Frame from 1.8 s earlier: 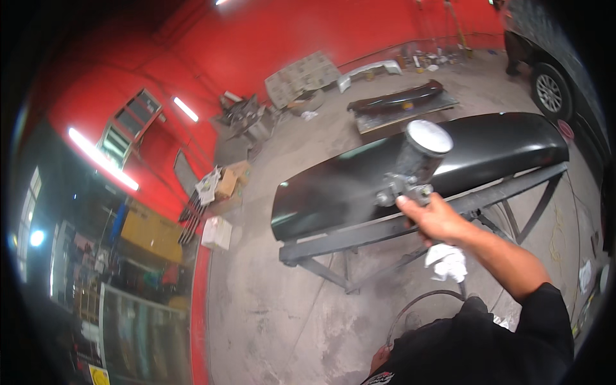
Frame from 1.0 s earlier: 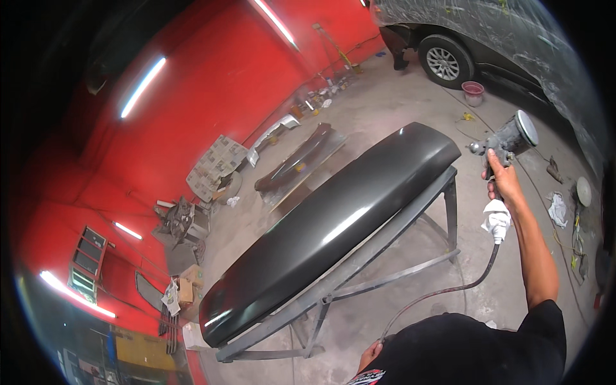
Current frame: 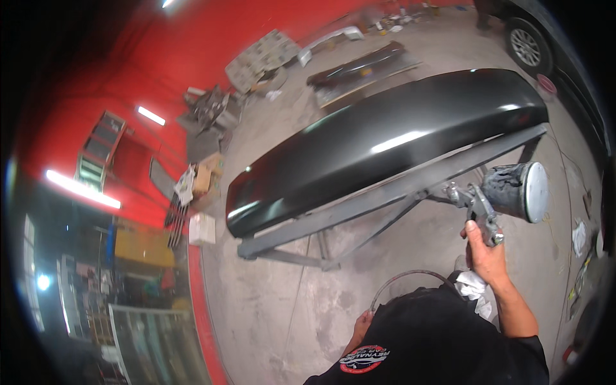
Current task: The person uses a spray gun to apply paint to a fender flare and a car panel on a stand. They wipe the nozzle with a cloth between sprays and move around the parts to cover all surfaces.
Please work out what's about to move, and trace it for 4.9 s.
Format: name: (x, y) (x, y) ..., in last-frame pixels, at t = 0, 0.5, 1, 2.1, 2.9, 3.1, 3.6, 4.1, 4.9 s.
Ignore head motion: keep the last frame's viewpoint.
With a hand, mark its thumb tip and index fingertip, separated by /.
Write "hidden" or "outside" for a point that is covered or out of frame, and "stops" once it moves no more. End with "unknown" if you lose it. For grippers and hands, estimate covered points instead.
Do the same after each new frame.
gray paint spray gun: (491, 195) (279, 235) (258, 235) (588, 178) hidden hidden (568, 341) (575, 321) (595, 189)
dark air hose: (404, 273) (359, 301) (356, 301) (488, 231) (556, 255) (568, 262) (566, 298) (561, 328) (565, 268)
left hand: (370, 312)/(375, 311) (363, 328)/(366, 326) (361, 315)/(364, 316) (459, 230)/(453, 235) (565, 229)/(560, 223) (580, 244)/(576, 236) (585, 288)/(587, 280) (574, 327)/(578, 322) (570, 290)/(572, 292)
right hand: (469, 222)/(466, 236) (273, 264)/(288, 251) (263, 265)/(278, 256) (580, 180)/(573, 187) unknown

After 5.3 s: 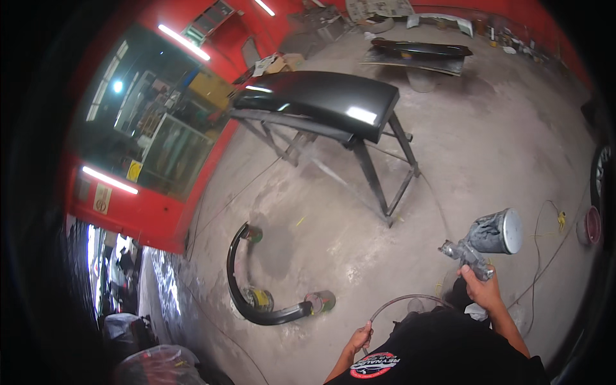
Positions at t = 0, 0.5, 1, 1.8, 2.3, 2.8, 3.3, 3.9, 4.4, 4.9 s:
gray paint spray gun: (477, 244) (502, 126) (465, 54) (373, 29) (338, 35) (290, 47) (240, 75) (207, 110) (186, 134) (171, 165)
dark air hose: (402, 297) (428, 238) (442, 189) (395, 126) (363, 112) (309, 107) (299, 107) (272, 111) (247, 126) (225, 173)
left hand: (369, 322)/(371, 336) (423, 275)/(420, 290) (453, 202)/(457, 215) (409, 139)/(419, 151) (368, 118)/(381, 122) (316, 105)/(331, 108) (310, 94)/(319, 90) (276, 97)/(281, 93) (248, 112)/(246, 110) (233, 153)/(237, 148)
right hand: (464, 268)/(463, 278) (499, 139)/(497, 149) (465, 62)/(464, 69) (377, 32)/(378, 36) (336, 39)/(337, 43) (290, 50)/(291, 53) (243, 74)/(244, 77) (210, 108)/(212, 110) (189, 131)/(192, 133) (174, 163)/(176, 164)

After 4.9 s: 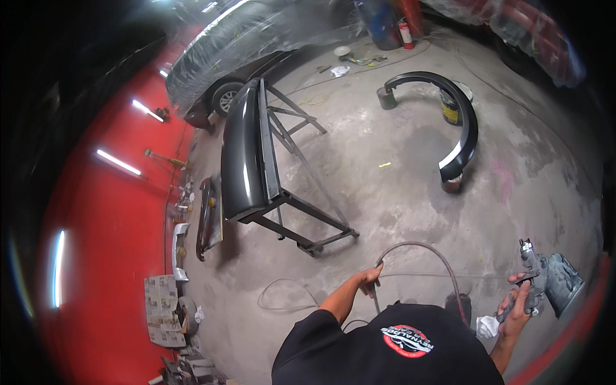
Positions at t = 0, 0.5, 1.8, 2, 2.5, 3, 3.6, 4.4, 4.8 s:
gray paint spray gun: (544, 277) (478, 120) (443, 87) (437, 106) (428, 146) (411, 165) (448, 115) (390, 98) (403, 93)
dark air hose: (424, 245) (408, 270) (399, 98) (405, 108) (404, 129) (405, 129) (398, 119) (370, 114) (377, 114)
left hand: (380, 265)/(377, 288) (388, 297)/(407, 310) (376, 88)/(372, 94) (384, 87)/(380, 90) (374, 104)/(382, 98) (376, 108)/(385, 103) (367, 111)/(373, 106) (362, 115)/(365, 112) (365, 114)/(368, 111)
right hand: (530, 278)/(523, 273) (477, 129)/(470, 139) (434, 81)/(431, 85) (430, 98)/(428, 99) (426, 137)/(425, 140) (417, 161)/(414, 160) (441, 108)/(439, 112) (385, 98)/(387, 99) (397, 92)/(400, 93)

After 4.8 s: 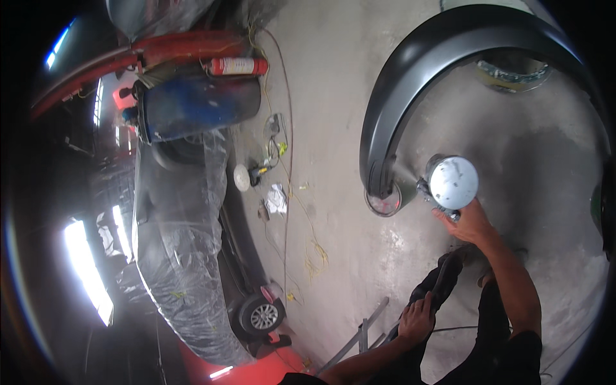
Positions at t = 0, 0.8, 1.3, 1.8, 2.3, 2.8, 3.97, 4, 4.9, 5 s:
gray paint spray gun: (446, 189) hidden hidden hidden hidden (381, 144) hidden hidden hidden hidden
dark air hose: (443, 269) (499, 241) (505, 281) (514, 271) (499, 255) (451, 267) (496, 235) (499, 234) (516, 276) (520, 279)
left hand: (433, 309)/(428, 292) (440, 289)/(442, 266) (447, 286)/(452, 266) (443, 292)/(443, 272) (436, 303)/(435, 288) (432, 304)/(432, 288) (426, 273)/(430, 259) (426, 271)/(430, 257) (452, 280)/(455, 261) (453, 291)/(454, 274)

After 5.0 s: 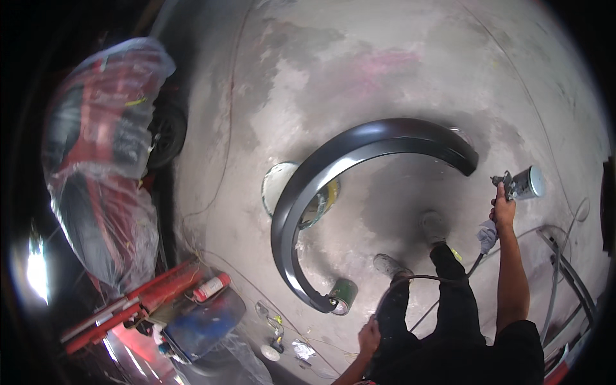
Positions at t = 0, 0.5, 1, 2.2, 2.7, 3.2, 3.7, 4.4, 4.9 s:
gray paint spray gun: (513, 186) (322, 177) (274, 281) (483, 133) (531, 165) (510, 185) (563, 101) outside outside
dark air hose: (419, 276) (404, 278) (387, 300) (450, 269) (479, 246) (467, 244) (482, 218) (527, 90) (460, 18)
left hand: (376, 323)/(374, 315) (395, 329)/(391, 323) (400, 332)/(393, 325) (414, 325)/(411, 319) (471, 306)/(463, 297) (469, 293)/(463, 282) (471, 277)/(460, 281) (576, 181)/(574, 190) (527, 23)/(530, 29)
right hand: (499, 183)/(495, 195) (319, 200)/(340, 207) (284, 298)/(293, 288) (474, 150)/(474, 161) (525, 170)/(521, 177) (511, 192)/(504, 196) (567, 119)/(565, 126) unknown

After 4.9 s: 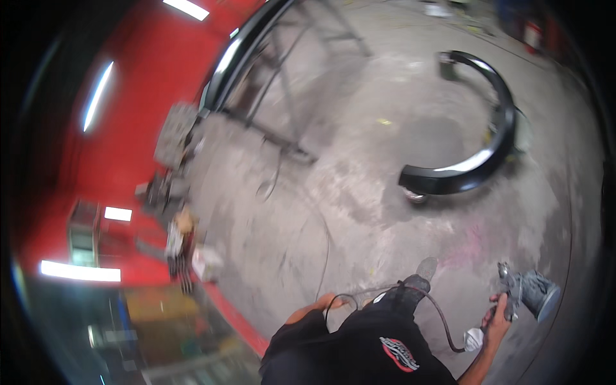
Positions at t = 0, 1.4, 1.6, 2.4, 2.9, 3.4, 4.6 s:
gray paint spray gun: (520, 289) (580, 304) hidden (553, 52) (510, 52) (468, 33) (455, 35)
dark air hose: (414, 288) (463, 384) (494, 350) (553, 151) (538, 114) (518, 95) (508, 76)
left hand: (350, 298)/(344, 297) (534, 371)/(528, 375) (552, 334)/(546, 338) (565, 195)/(569, 201) (560, 126)/(563, 135) (553, 98)/(556, 104) (532, 68)/(532, 73)

